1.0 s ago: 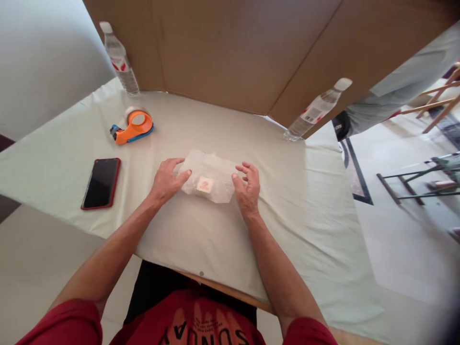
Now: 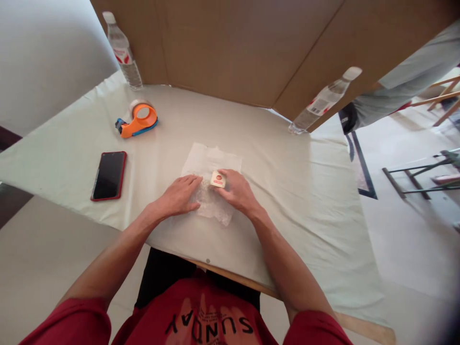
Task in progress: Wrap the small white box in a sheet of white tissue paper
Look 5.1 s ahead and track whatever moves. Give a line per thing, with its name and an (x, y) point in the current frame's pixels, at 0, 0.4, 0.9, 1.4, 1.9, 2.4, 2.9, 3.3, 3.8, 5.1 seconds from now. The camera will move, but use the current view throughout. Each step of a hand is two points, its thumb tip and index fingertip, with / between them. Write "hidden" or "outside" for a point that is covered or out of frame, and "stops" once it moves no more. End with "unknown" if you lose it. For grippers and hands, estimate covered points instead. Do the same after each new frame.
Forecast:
small white box with red logo: (218, 180) (258, 196) (258, 196) (258, 196) (258, 196) (258, 196) (258, 196) (246, 188) (210, 181) (210, 181)
left hand: (196, 203)/(203, 181) (201, 205)/(206, 186) (203, 194)/(206, 171) (201, 204)/(204, 172) (201, 204)/(204, 174) (204, 194)/(204, 175) (204, 196)/(204, 176) (203, 191)/(203, 174) (196, 185)/(203, 174) (190, 205)/(201, 190)
right hand: (216, 187)/(213, 172) (260, 199)/(263, 181) (212, 204)/(211, 177) (214, 210)/(211, 181) (210, 196)/(209, 180) (216, 193)/(213, 179) (250, 202)/(249, 181) (243, 196)/(246, 178) (211, 189)/(207, 171) (211, 188)/(207, 173)

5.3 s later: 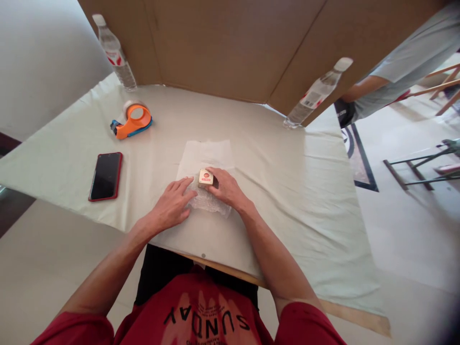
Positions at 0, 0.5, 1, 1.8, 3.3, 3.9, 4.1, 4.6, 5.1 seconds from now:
translucent white wrapping sheet: (206, 177) (206, 174) (210, 165) (209, 167) (210, 179) (205, 180) (203, 180) (198, 180) (197, 180)
left hand: (185, 207)/(197, 197) (198, 191)/(199, 192) (202, 177)/(201, 180) (206, 177)/(202, 181) (207, 177)/(204, 175) (206, 176)/(204, 174) (200, 175)/(201, 173) (188, 174)/(188, 174) (189, 182)/(181, 173)
right hand: (207, 185)/(203, 169) (210, 187)/(204, 169) (217, 181)/(212, 169) (215, 177)/(219, 179) (220, 173)/(219, 169) (208, 181)/(203, 181) (206, 183)/(204, 185) (200, 186)/(200, 181) (199, 186)/(199, 180)

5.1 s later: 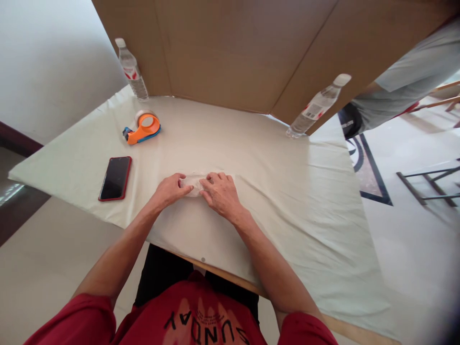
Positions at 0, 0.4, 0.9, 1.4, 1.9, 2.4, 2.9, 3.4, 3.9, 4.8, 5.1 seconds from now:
small white box with red logo: (203, 187) (204, 187) (203, 186) (203, 187) (202, 185) (203, 185) (203, 185) (206, 185) (211, 187) stops
translucent white wrapping sheet: (200, 185) (199, 185) (198, 184) (198, 185) (196, 184) (198, 183) (206, 169) (213, 167) (215, 173) stops
left hand: (192, 187)/(185, 178) (189, 182)/(182, 176) (186, 184)/(182, 188) (188, 180)/(181, 187) (190, 181)/(183, 177) (193, 180)/(191, 183) (197, 178)/(192, 179) (204, 180)/(205, 180) (207, 186)/(209, 182) (208, 186)/(210, 184) (209, 185)/(208, 186)
right hand: (201, 190)/(201, 185) (201, 190)/(201, 184) (201, 190)/(201, 183) (201, 190)/(202, 183) (202, 190)/(202, 178) (203, 189)/(199, 169) (204, 188)/(200, 174) (205, 189)/(201, 179) (226, 181)/(219, 171) (220, 183)/(231, 168) (221, 184)/(232, 167)

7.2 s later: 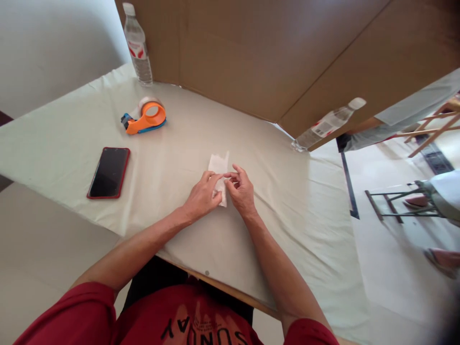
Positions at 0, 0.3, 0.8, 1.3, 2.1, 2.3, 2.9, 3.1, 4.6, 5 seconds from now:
translucent white wrapping sheet: (219, 179) (218, 177) (218, 179) (218, 179) (217, 185) (220, 190) (213, 197) (212, 196) (216, 187) (217, 187)
left hand: (216, 192)/(223, 176) (216, 192)/(224, 174) (217, 191)/(224, 186) (217, 192)/(224, 186) (214, 190)/(210, 170) (215, 189)/(215, 178) (207, 202)/(215, 185) (205, 201)/(211, 192) (218, 188)/(207, 173) (217, 189)/(211, 182)
right hand: (226, 180)/(230, 165) (223, 178)/(227, 162) (225, 168)/(229, 159) (215, 164)/(220, 165) (222, 177)/(226, 179) (222, 188)/(221, 188) (220, 203)/(212, 201) (221, 203)/(213, 202) (227, 181)/(225, 181) (225, 183)/(220, 182)

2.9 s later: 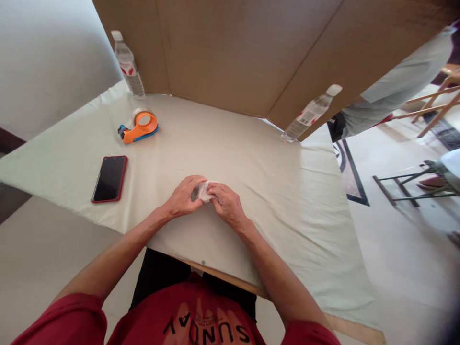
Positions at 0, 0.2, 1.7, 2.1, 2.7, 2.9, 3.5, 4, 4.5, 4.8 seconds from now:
translucent white wrapping sheet: (206, 192) (205, 191) (208, 183) stops
left hand: (201, 198)/(206, 181) (199, 197)/(204, 188) (209, 183)/(200, 171) (209, 184)/(204, 179) (209, 188)/(208, 183) (209, 189)/(207, 182) (211, 191)/(209, 187) (211, 190)/(209, 186) (210, 189)/(209, 184) (209, 188)/(203, 170)
right hand: (213, 197)/(205, 196) (213, 197)/(206, 197) (217, 176)/(216, 176) (215, 178)/(212, 178) (213, 180)/(208, 180) (212, 181)/(206, 181) (215, 178)/(212, 178) (210, 173)/(210, 172) (212, 177)/(210, 180) (214, 178)/(210, 180)

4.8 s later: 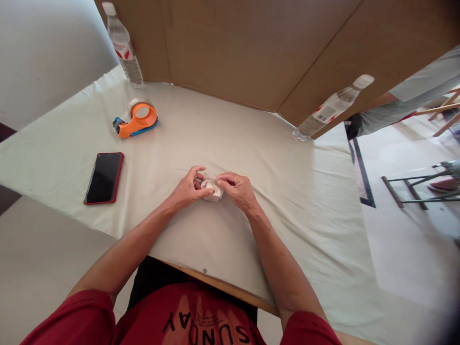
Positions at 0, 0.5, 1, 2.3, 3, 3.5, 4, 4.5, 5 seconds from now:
left hand: (212, 191)/(205, 170) (212, 191)/(210, 182) (211, 192)/(211, 189) (213, 194)/(213, 176) (213, 193)/(213, 178) (212, 189)/(214, 180) (211, 188)/(213, 181) (212, 188)/(213, 182) (211, 188)/(211, 177)
right hand: (218, 181)/(214, 182) (213, 202)/(210, 182) (211, 192)/(209, 188) (215, 179)/(214, 184) (212, 180)/(215, 189) (214, 177)/(214, 188) (208, 188)/(210, 186) (208, 188)/(211, 187) (229, 174)/(226, 171)

